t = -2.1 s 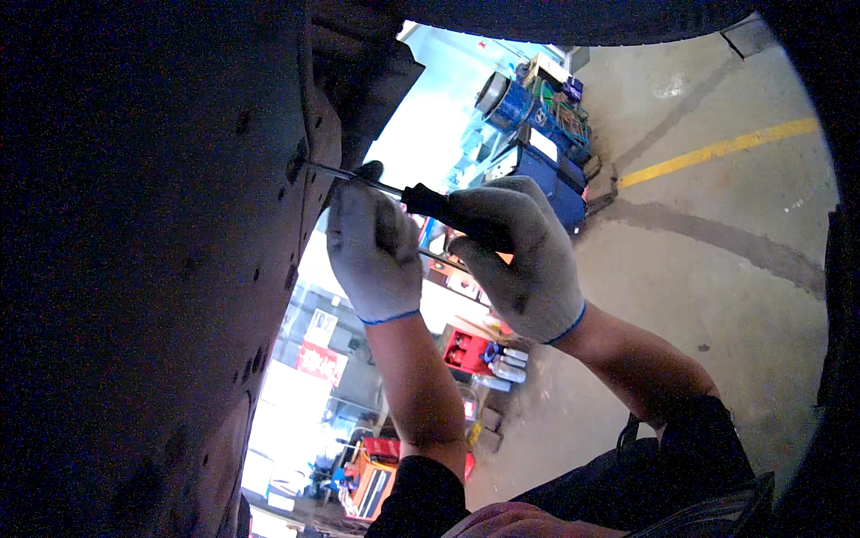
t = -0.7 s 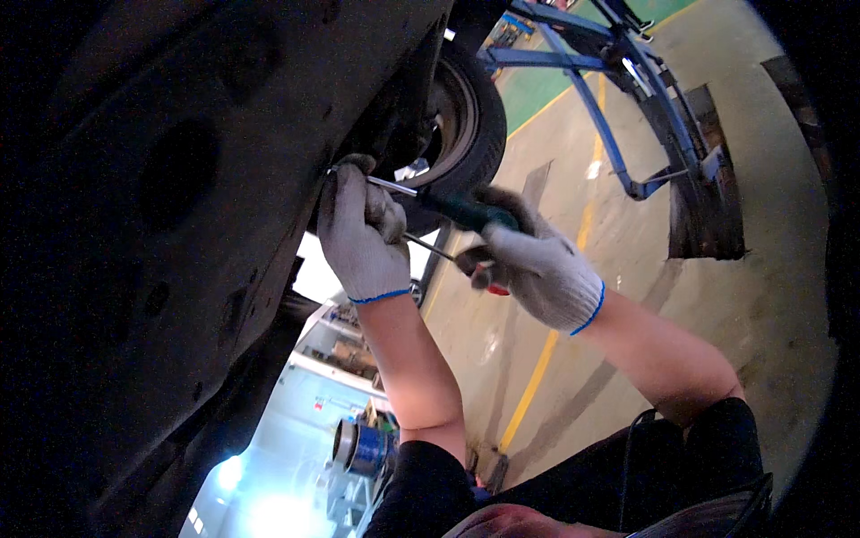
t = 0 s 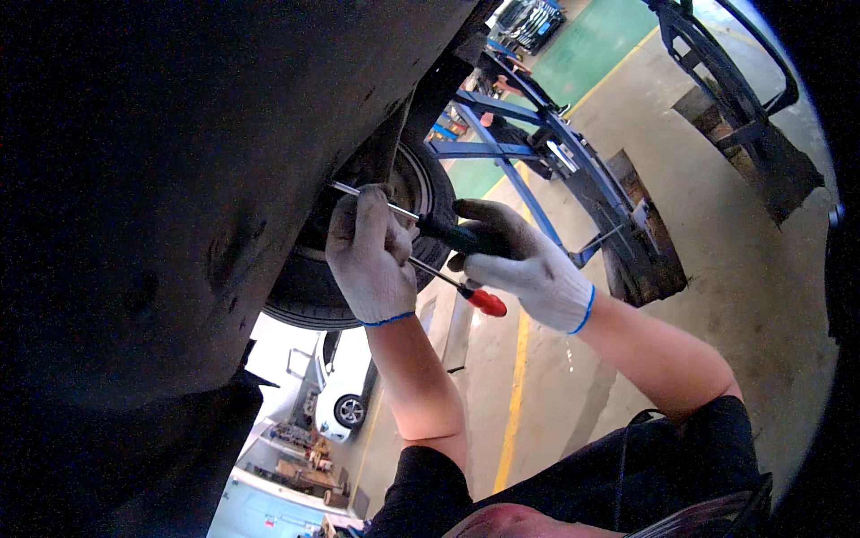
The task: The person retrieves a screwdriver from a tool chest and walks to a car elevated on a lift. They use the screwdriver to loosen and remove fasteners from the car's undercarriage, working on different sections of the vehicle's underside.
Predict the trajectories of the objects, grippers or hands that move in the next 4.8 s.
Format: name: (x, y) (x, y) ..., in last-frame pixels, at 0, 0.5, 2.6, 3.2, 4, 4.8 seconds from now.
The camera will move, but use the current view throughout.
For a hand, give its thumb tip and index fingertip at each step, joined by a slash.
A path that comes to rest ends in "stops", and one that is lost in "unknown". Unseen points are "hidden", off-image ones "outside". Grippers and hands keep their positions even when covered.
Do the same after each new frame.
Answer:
dark green-handled screwdriver: (433, 226) (421, 228) (409, 264) (528, 250) (523, 247) (560, 272)
red-handled screwdriver: (446, 278) (429, 278) (576, 324) (552, 305) (532, 366) (541, 351)
left hand: (366, 191)/(382, 198) (380, 216)/(368, 189) (348, 174)/(371, 196) (436, 166)/(468, 172) (479, 234)/(491, 209) (479, 207)/(495, 200)
right hand: (472, 259)/(460, 222) (421, 248)/(430, 233) (403, 296)/(454, 253) (428, 187)/(468, 129) (402, 173)/(425, 141) (367, 142)/(388, 86)

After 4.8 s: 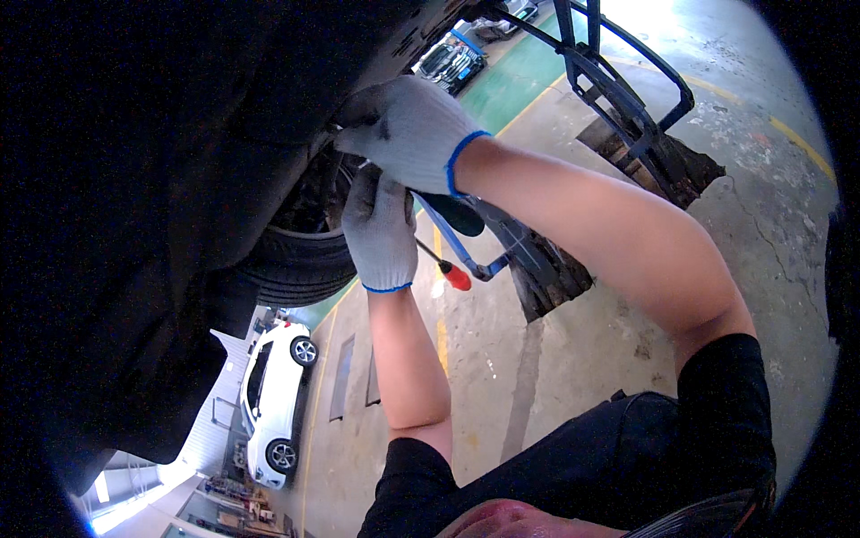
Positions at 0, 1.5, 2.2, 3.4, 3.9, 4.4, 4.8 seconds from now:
dark green-handled screwdriver: (433, 200) (429, 175) (427, 181) (428, 184) (399, 164) (411, 188) (418, 184)
red-handled screwdriver: (431, 254) (431, 234) (429, 235) (421, 227) (440, 226) (435, 240) (431, 236)
left hand: (391, 171)/(399, 173) (387, 144)/(396, 154) (375, 146)/(395, 144) (354, 136)/(366, 162) (329, 129)/(350, 117) (322, 135)/(344, 135) (323, 131)/(343, 136)
right hand: (345, 137)/(353, 115) (456, 250)/(457, 229) (472, 198)/(456, 188) (455, 237)/(451, 198) (410, 175)/(406, 158) (375, 168)/(396, 152) (383, 162)/(399, 148)

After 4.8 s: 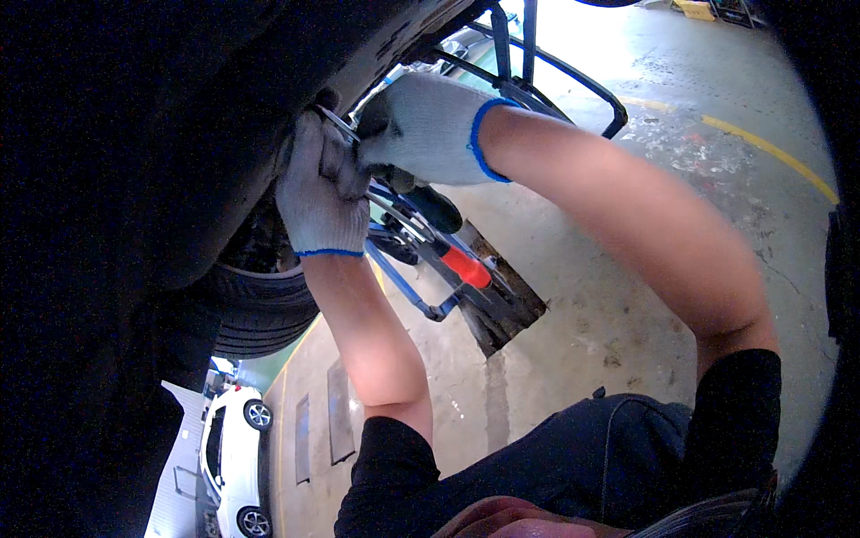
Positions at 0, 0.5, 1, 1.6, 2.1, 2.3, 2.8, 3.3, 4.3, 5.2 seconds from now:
dark green-handled screwdriver: (403, 186) (410, 188) (430, 180) (468, 199) (392, 142) (409, 129) (422, 134) (406, 106) (496, 173) hidden
red-handled screwdriver: (425, 237) (425, 233) (428, 240) (435, 245) (440, 249) (445, 249) (454, 246) (462, 239) (515, 258) hidden
left hand: (307, 120)/(330, 125) (313, 119)/(331, 118) (307, 123)/(329, 113) (303, 117)/(333, 93) (312, 129)/(347, 106) (309, 125)/(347, 99) (318, 118)/(336, 109) (332, 117)/(343, 148) (397, 139)/(413, 135) (780, 373)/(775, 383)
right hand: (368, 159)/(381, 149) (362, 165)/(384, 149) (366, 150)/(390, 133) (387, 129)/(406, 124) (405, 154)/(404, 134) (416, 154)/(411, 143) (427, 155)/(434, 146) (368, 120)/(378, 84) (479, 195)/(499, 167) unknown

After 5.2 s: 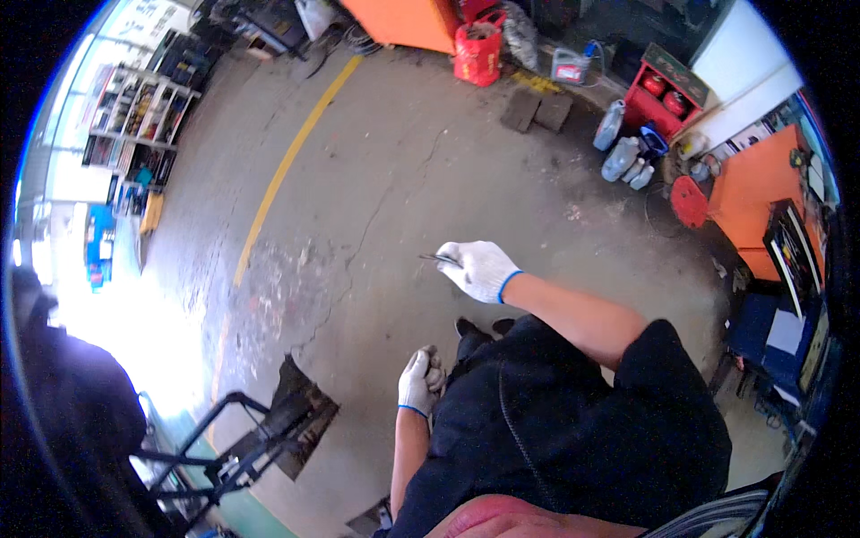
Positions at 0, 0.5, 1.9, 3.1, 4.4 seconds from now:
dark green-handled screwdriver: (450, 261) (469, 110) (307, 36) (152, 385) (113, 415)
left hand: (422, 351)/(433, 349) (398, 215)/(403, 212) (374, 150)/(370, 153) (142, 396)/(147, 401) (89, 418)/(99, 426)
right hand: (444, 265)/(446, 261) (457, 107)/(457, 109) (311, 35)/(305, 44) (157, 375)/(165, 378) (120, 406)/(126, 420)

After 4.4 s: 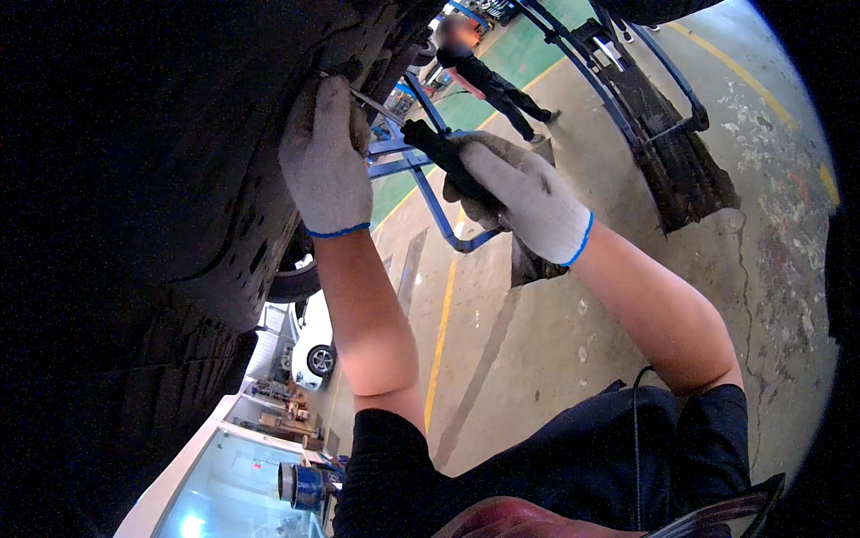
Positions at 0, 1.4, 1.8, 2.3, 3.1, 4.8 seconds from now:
dark green-handled screwdriver: (422, 136) (429, 118) (424, 123) (429, 128) (432, 123) (478, 109)
left hand: (331, 85)/(355, 105) (364, 88)/(389, 102) (360, 90)/(370, 121) (351, 91)/(375, 104) (343, 77)/(363, 109) (341, 84)/(359, 116)
right hand: (469, 148)/(446, 165) (511, 148)/(471, 143) (520, 147)/(477, 138) (514, 155)/(474, 149) (530, 149)/(486, 151) (537, 158)/(536, 115)

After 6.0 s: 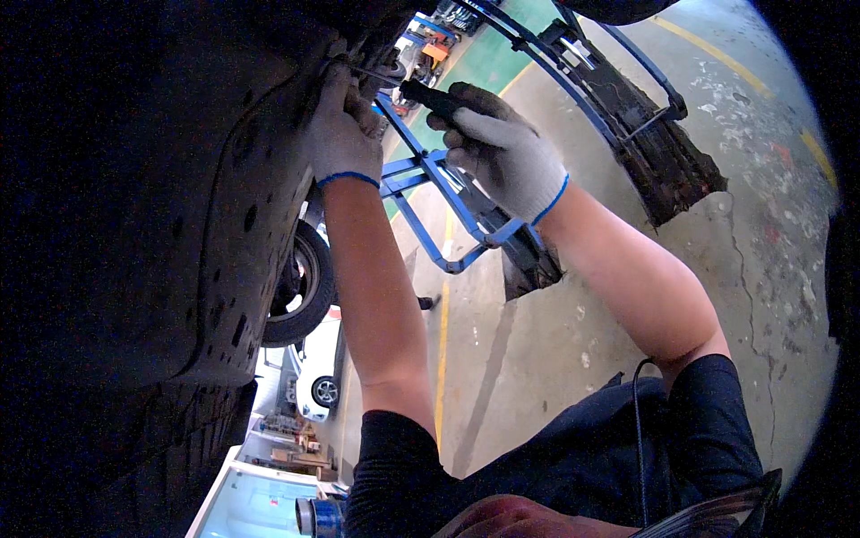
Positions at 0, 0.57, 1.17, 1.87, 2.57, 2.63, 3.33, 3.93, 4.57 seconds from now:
dark green-handled screwdriver: (417, 91) (415, 90) (411, 100) (419, 97) (415, 100) (419, 92) (426, 94) (427, 85) (503, 89)
left hand: (342, 78)/(355, 90) (379, 72)/(389, 90) (363, 79)/(372, 91) (359, 76)/(368, 86) (344, 65)/(366, 71) (338, 66)/(360, 72) (341, 61)/(360, 79) (318, 67)/(331, 89) (366, 63)/(386, 71)
right hand: (465, 113)/(449, 96) (475, 111)/(450, 114) (471, 123)/(449, 118) (487, 100)/(456, 107) (493, 108)/(463, 119) (494, 111)/(460, 122) (475, 141)/(452, 108) (472, 102)/(468, 90) (558, 108)/(537, 100)

